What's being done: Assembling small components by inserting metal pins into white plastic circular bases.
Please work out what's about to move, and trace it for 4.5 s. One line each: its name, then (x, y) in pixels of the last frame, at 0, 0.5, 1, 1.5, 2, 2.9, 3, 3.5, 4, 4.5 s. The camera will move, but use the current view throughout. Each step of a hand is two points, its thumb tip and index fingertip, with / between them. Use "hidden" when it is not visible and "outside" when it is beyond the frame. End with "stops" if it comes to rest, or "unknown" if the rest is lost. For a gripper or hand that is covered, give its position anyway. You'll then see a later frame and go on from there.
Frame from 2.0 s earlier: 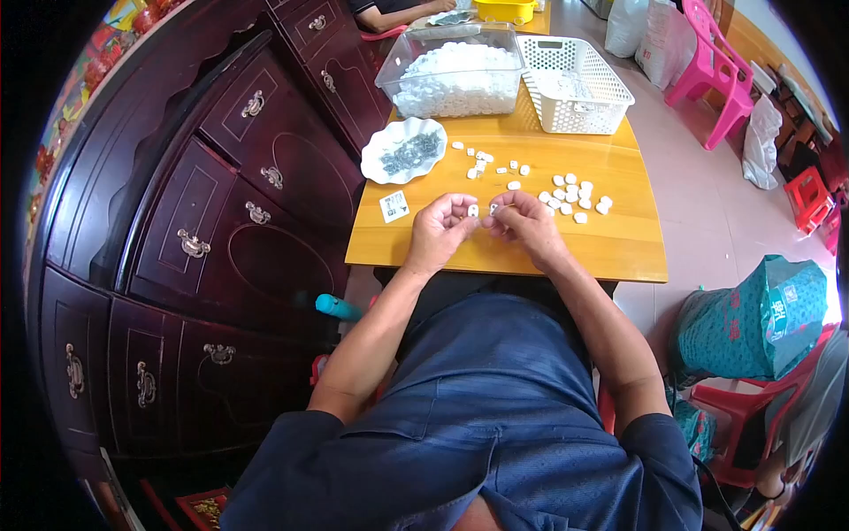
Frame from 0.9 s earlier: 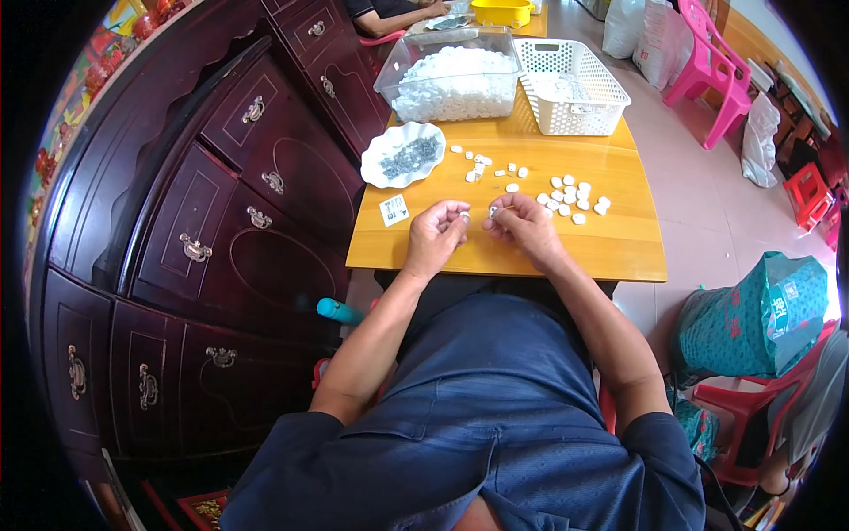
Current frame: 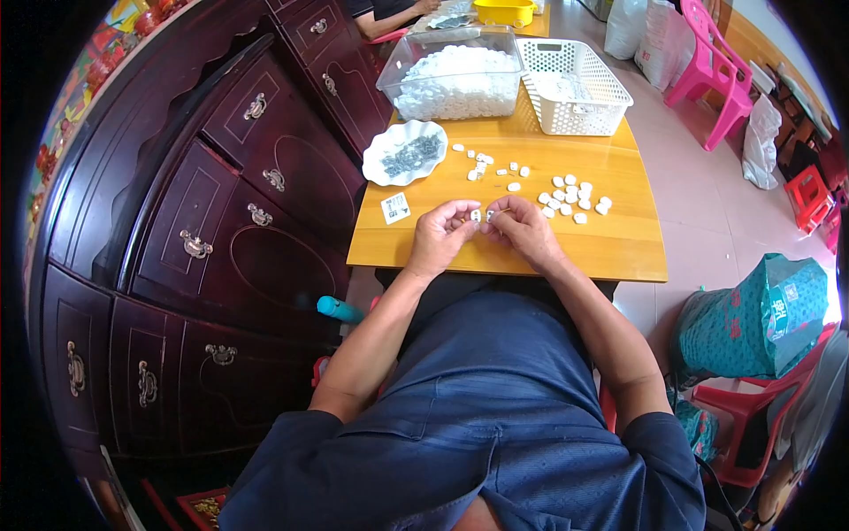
left hand: (475, 225)/(477, 208) (474, 224)/(477, 208) (477, 226)/(479, 209) (476, 226)/(480, 210) (478, 227)/(483, 211) (495, 234)/(485, 201) (491, 232)/(483, 206) (485, 228)/(483, 208) stops

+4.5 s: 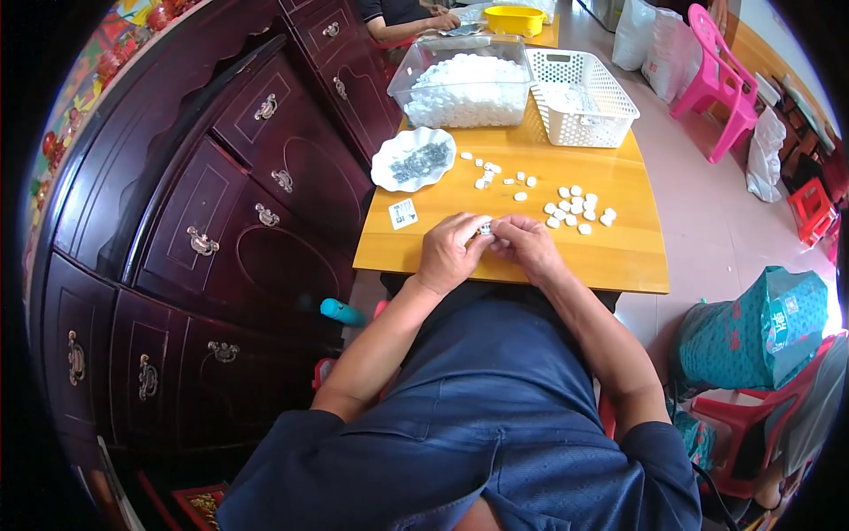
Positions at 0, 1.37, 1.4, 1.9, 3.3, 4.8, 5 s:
white round plastic cap: (520, 196) (520, 196) (520, 196) (520, 196) (520, 196) (497, 193) hidden
left hand: (489, 235)/(488, 220) (492, 235)/(488, 222) (492, 235)/(488, 222) (490, 236)/(486, 227) (518, 203)/(517, 193) (500, 198)/(498, 190) (503, 193)/(501, 190)
right hand: (496, 224)/(492, 231) (498, 224)/(495, 236) (498, 223)/(495, 236) (496, 227)/(494, 239) (556, 219)/(563, 224) (547, 200)/(548, 203) (547, 198)/(545, 199)

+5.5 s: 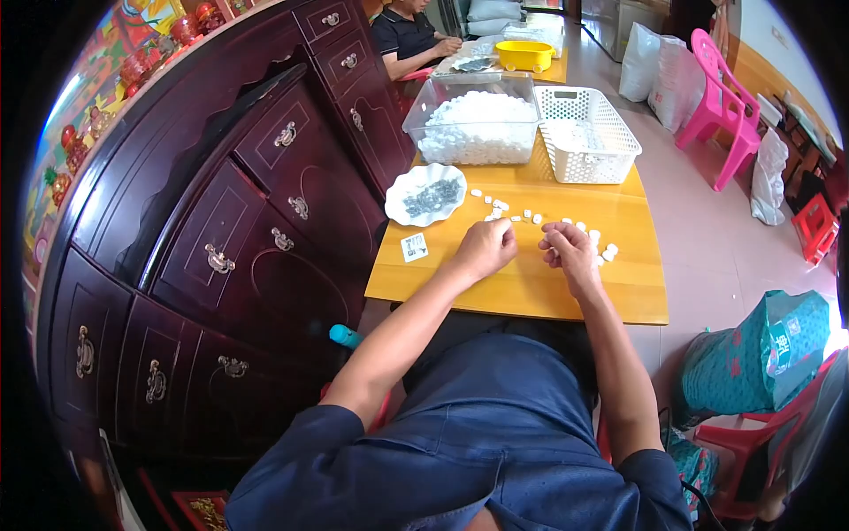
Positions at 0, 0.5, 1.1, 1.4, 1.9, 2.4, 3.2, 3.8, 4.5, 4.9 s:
white plastic base with metal pins: (538, 239) (528, 243) (503, 248) (491, 251) (471, 255) hidden hidden hidden hidden hidden
left hand: (510, 241)/(505, 240) (507, 255)/(509, 252) (500, 259)/(504, 248) (493, 252)/(495, 240) (456, 249)/(457, 235) (452, 248)/(453, 235) (453, 248)/(453, 238) (480, 266)/(480, 263) (480, 266)/(480, 255) (482, 262)/(486, 259)
right hand: (550, 233)/(545, 232) (526, 240)/(522, 252) (512, 254)/(512, 264) (519, 256)/(521, 262) (516, 246)/(517, 240) (468, 249)/(481, 244) (475, 251)/(486, 242) (488, 261)/(491, 260) (489, 270)/(492, 269) (490, 262)/(489, 267)

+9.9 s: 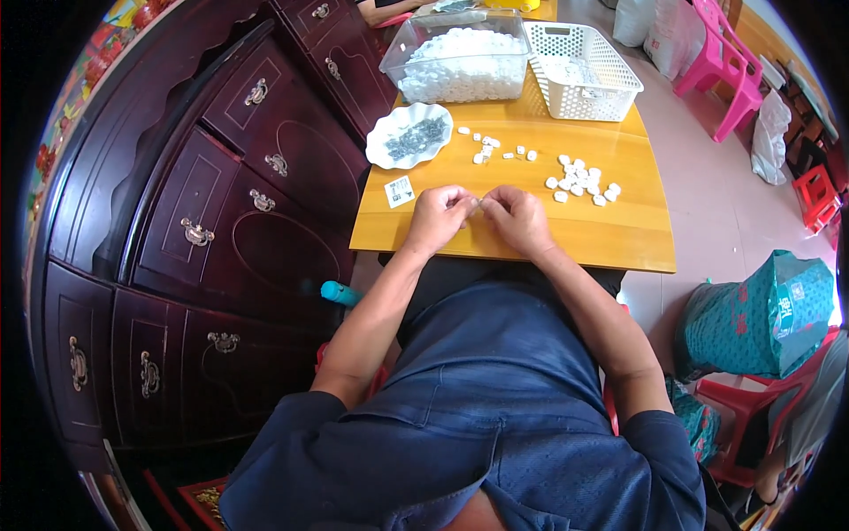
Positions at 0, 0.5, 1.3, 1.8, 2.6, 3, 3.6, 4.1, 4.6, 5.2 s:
white round plastic cap: hidden (514, 194) (495, 181) (480, 186) (482, 189) stops
white plastic base with metal pins: (479, 203) (526, 166) (523, 168) (497, 191) (495, 196) (496, 198) (494, 198) stops
left hand: (472, 200)/(474, 203) (480, 193)/(482, 186) (497, 184)/(495, 182) (483, 193)/(484, 179) (484, 195)/(487, 180) (484, 197)/(488, 182) (489, 203)/(493, 188) stops
right hand: (486, 201)/(490, 203) (529, 161)/(525, 172) (526, 166)/(522, 174) (501, 190)/(501, 199) (500, 195)/(500, 202) (501, 195)/(501, 203) (497, 196)/(498, 206) (496, 195)/(492, 202) (491, 189)/(490, 199) (496, 188)/(492, 203)

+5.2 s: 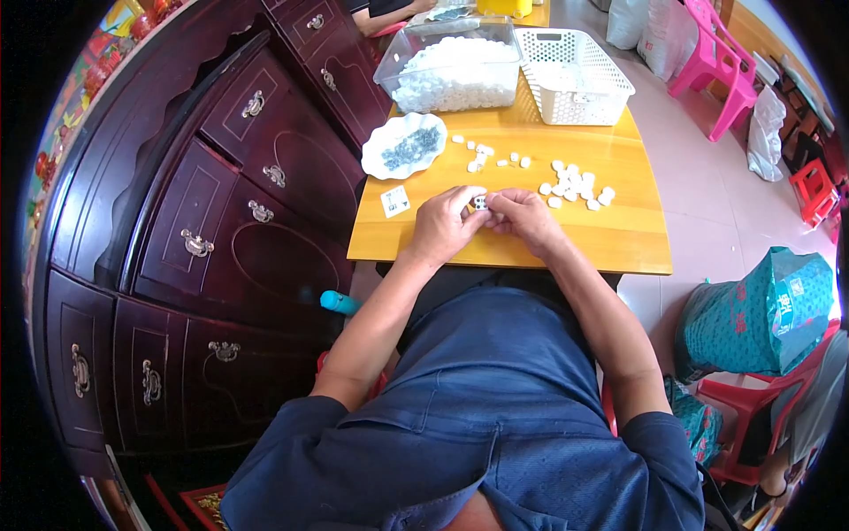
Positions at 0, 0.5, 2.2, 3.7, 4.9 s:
left hand: (488, 215)/(483, 194) (485, 213)/(481, 198) (506, 178)/(510, 169) (476, 198)/(479, 194) (485, 197)/(485, 186)
right hand: (489, 196)/(486, 211) (488, 200)/(483, 212) (562, 178)/(568, 185) (515, 171)/(515, 168) (499, 198)/(497, 202)

